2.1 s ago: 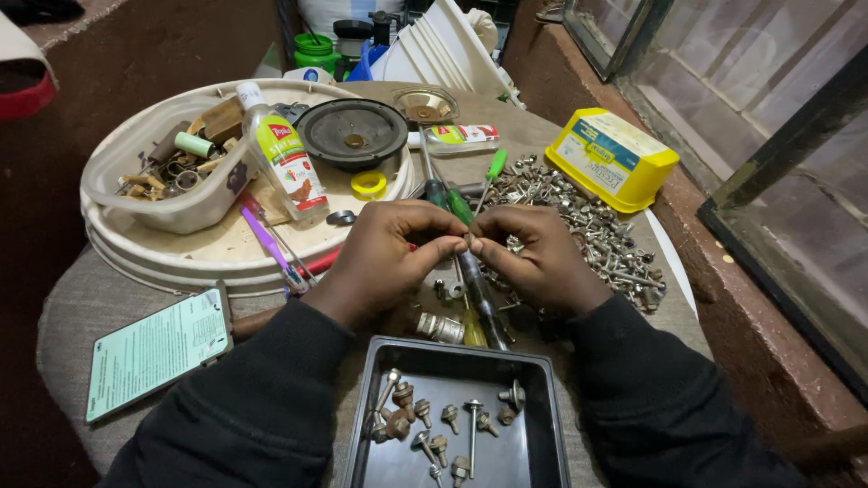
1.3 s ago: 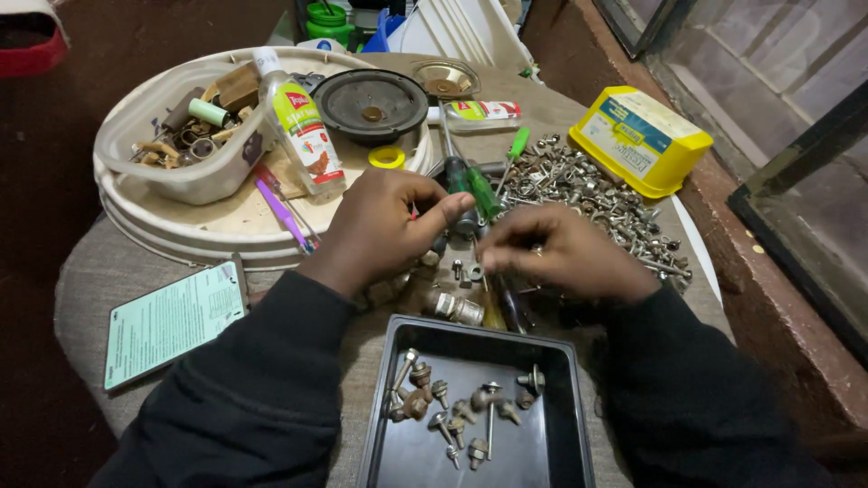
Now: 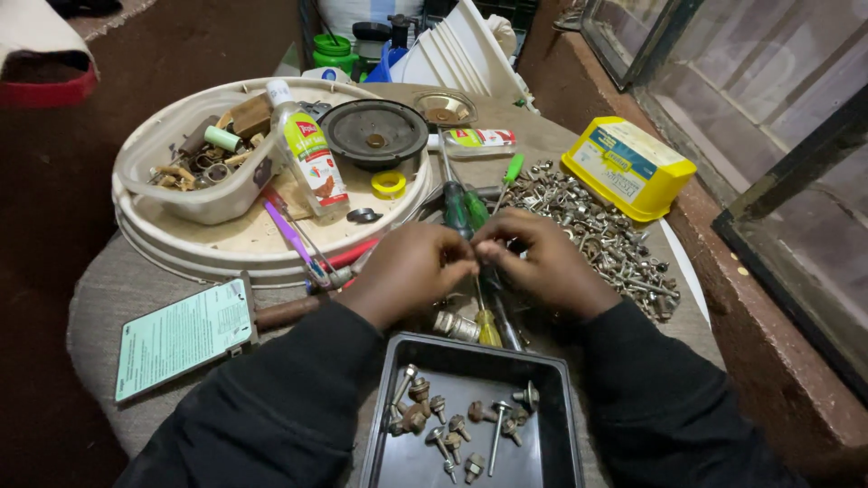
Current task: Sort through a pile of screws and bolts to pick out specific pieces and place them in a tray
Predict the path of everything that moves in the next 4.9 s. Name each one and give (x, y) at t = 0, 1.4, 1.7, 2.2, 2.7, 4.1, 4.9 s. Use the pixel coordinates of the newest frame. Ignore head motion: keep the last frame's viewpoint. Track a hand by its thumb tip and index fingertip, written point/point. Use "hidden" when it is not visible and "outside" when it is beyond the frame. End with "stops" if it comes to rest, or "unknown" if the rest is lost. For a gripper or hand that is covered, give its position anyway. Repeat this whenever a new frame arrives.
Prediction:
small metal nut: hidden (489, 229) (486, 227) (482, 235) (484, 228) (481, 220) (479, 245)
short silver bolt: hidden (497, 220) (491, 228) (489, 236) (490, 229) hidden hidden
left hand: (472, 267)/(471, 259) (478, 239)/(492, 213) (479, 238)/(487, 217) (491, 246)/(487, 222) (489, 235)/(493, 203) (474, 227)/(487, 207) (472, 249)/(487, 235)
right hand: (478, 247)/(472, 242) (495, 229)/(496, 200) (493, 235)/(494, 218) (491, 242)/(492, 222) (496, 236)/(502, 217) (536, 229)/(526, 214) (569, 210)/(573, 198)

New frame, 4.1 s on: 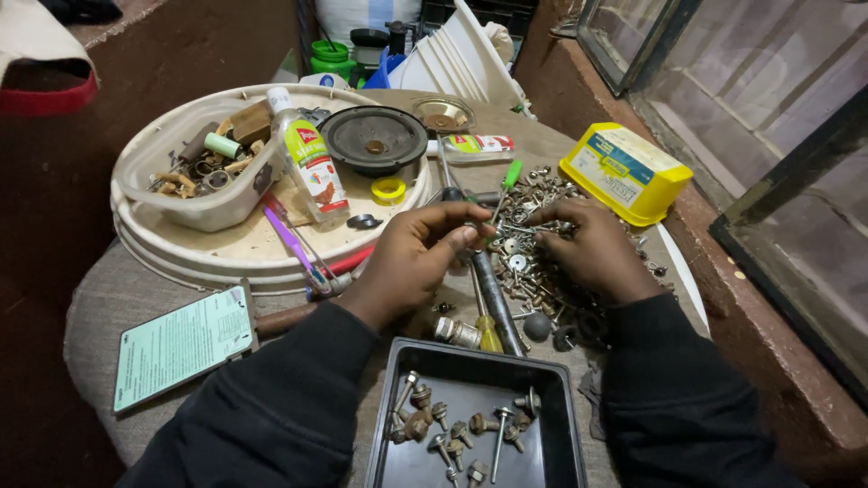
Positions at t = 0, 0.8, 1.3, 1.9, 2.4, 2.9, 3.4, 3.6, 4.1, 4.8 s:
small metal nut: (484, 228) (482, 252) (485, 260) (483, 257) (476, 256) (484, 265) hidden hidden hidden (470, 245)
left hand: (477, 235)/(490, 214) (475, 257)/(490, 242) (479, 267)/(494, 252) (478, 264)/(493, 247) (475, 265)/(480, 244) (482, 273)/(490, 254) (454, 243)/(466, 224) (452, 243)/(465, 224) (456, 240)/(465, 222) (466, 251)/(474, 232)
right hand: (537, 235)/(527, 220) (569, 216)/(573, 204) (548, 244)/(547, 222) (563, 234)/(550, 220) (557, 229)/(566, 228) (613, 179)/(619, 169) (541, 189)/(534, 179) (543, 192)/(536, 178) (551, 164)/(541, 158) (587, 208)/(578, 190)

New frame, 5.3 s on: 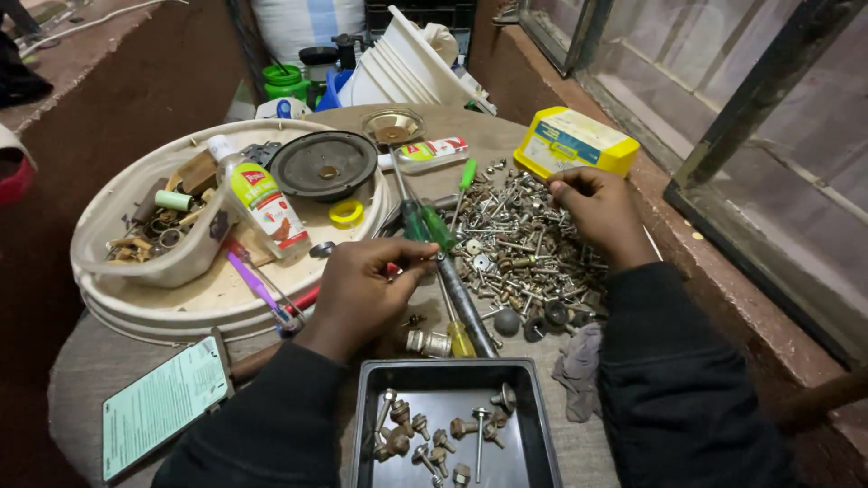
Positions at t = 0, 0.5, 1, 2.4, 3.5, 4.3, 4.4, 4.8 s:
left hand: (430, 267)/(439, 248) (434, 268)/(443, 247) (427, 266)/(433, 246) (429, 269)/(432, 247) (440, 247)/(441, 238) (445, 253)/(441, 237) (436, 255)/(435, 238) (430, 257)/(432, 237)
right hand: (549, 187)/(548, 179) (527, 241)/(527, 224) (521, 226)/(521, 209) (528, 233)/(525, 224) (446, 253)/(439, 228) (451, 256)/(441, 235) stops

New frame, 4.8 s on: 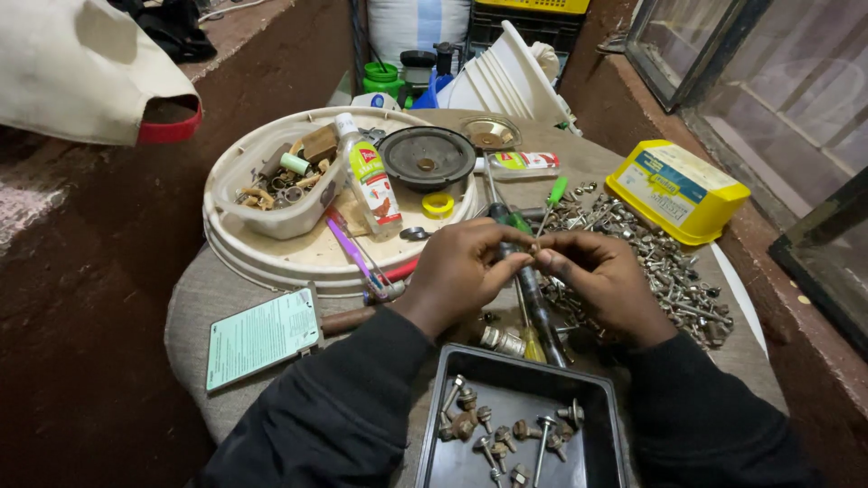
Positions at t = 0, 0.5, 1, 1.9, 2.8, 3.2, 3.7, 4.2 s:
small metal nut: (533, 249) (535, 249) (539, 251) (532, 246) (533, 249) (543, 261) (538, 264) (538, 271)
left hand: (527, 256)/(532, 238) (528, 251)/(533, 239) (532, 255)/(537, 242) (527, 248)/(530, 236) (531, 253)/(532, 246) (536, 269)/(546, 251) (535, 273)/(539, 257) (534, 280)/(540, 265)
right hand: (543, 254)/(534, 239) (533, 263)/(527, 234) (535, 263)/(536, 237) (544, 245)/(533, 236) (545, 250)/(535, 242) (548, 258)/(537, 269) (634, 242)/(633, 235) (624, 313)/(627, 299)

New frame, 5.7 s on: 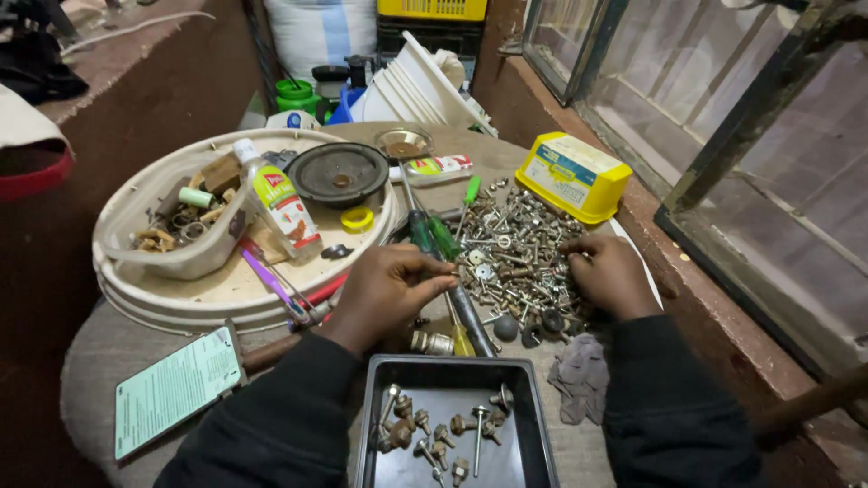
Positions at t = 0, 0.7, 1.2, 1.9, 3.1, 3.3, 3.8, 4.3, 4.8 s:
small metal nut: (456, 274) (443, 263) (436, 261) (436, 269) (440, 271) (443, 265) (455, 258) (455, 266) (454, 267)
thin silver screw: hidden hidden hidden hidden hidden (523, 173) (484, 234) hidden hidden
left hand: (455, 283)/(456, 264) (445, 271)/(445, 256) (434, 268)/(435, 253) (435, 277)/(434, 265) (442, 279)/(435, 270) (442, 271)/(442, 259) (450, 267)/(454, 249) (455, 273)/(456, 258) (453, 274)/(453, 259)
right hand: (572, 258)/(566, 252) (551, 221)/(547, 212) (577, 223)/(569, 211) (542, 197)/(532, 191) (524, 184)/(516, 174) (511, 185)/(517, 163) (489, 245)/(485, 221) (522, 260)/(516, 245) (561, 238)/(560, 226)

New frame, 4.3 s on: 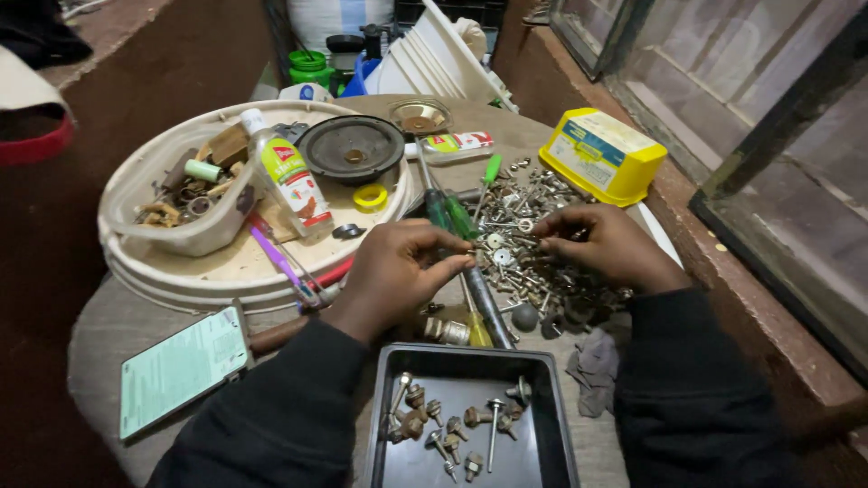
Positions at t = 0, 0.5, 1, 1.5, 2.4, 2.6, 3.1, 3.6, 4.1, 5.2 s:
small metal nut: (473, 253) (472, 255) (471, 259) (469, 260) (477, 262) (478, 264) (477, 264) (483, 274) stops
left hand: (473, 261)/(474, 245) (471, 263)/(471, 246) (470, 270)/(472, 253) (468, 265)/(468, 251) (475, 272)/(475, 255) (477, 274)/(476, 257) (476, 272)/(477, 256) (480, 280)/(481, 263) (480, 290)/(482, 273) (481, 290)/(484, 273)
right hand: (543, 248)/(538, 232) (586, 226)/(585, 213) (563, 277)/(565, 259) (554, 277)/(551, 266) (567, 251)/(565, 238) (561, 251)/(560, 226) (638, 214)/(632, 207) (656, 220)/(655, 208) (636, 272)/(641, 268) (667, 240)/(663, 229)

